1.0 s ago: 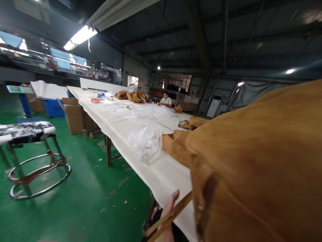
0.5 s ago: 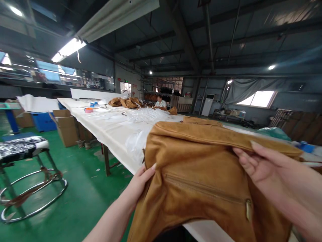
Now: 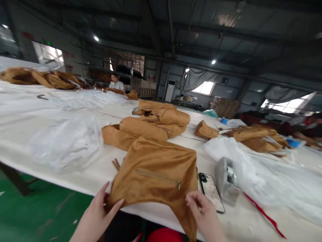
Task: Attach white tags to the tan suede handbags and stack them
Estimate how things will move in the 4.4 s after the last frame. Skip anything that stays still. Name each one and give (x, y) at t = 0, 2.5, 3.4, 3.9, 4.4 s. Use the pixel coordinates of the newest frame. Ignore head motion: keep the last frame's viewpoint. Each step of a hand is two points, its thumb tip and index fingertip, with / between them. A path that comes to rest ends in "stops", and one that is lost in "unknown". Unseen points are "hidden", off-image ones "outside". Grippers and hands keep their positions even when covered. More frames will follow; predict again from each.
tan suede handbag with front zipper: (158, 175) (174, 181) stops
left hand: (126, 194)/(115, 181) (112, 157)/(114, 158) unknown
right hand: (193, 189)/(193, 193) (170, 199)/(174, 179) (181, 228)/(176, 215) (175, 210)/(166, 203) (185, 222)/(188, 217)

